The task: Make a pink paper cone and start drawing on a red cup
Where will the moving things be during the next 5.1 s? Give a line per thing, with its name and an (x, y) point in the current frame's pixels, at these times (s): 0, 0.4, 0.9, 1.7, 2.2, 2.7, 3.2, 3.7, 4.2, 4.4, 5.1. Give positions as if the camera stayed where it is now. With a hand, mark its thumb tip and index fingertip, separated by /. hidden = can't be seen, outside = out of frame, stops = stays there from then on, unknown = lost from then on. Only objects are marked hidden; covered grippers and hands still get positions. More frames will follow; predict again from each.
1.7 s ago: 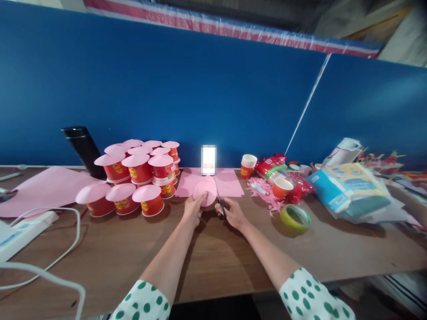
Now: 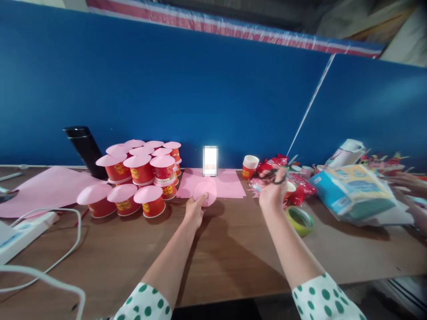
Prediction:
black-handled scissors: (280, 172) (222, 202) stops
right hand: (275, 171)/(266, 169) (217, 205)/(216, 200) (216, 207)/(215, 202) stops

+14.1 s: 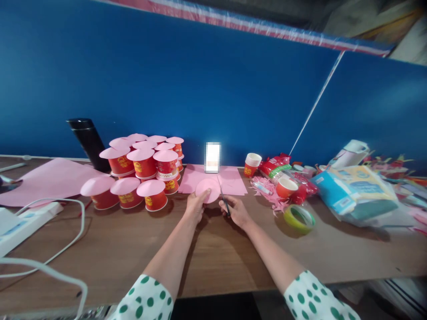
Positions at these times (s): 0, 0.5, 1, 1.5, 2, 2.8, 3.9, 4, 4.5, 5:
left hand: (211, 189)/(208, 188) (212, 188)/(210, 188) (218, 190)/(214, 194) (217, 191)/(212, 196) (217, 191)/(213, 196) (216, 190)/(211, 195) stops

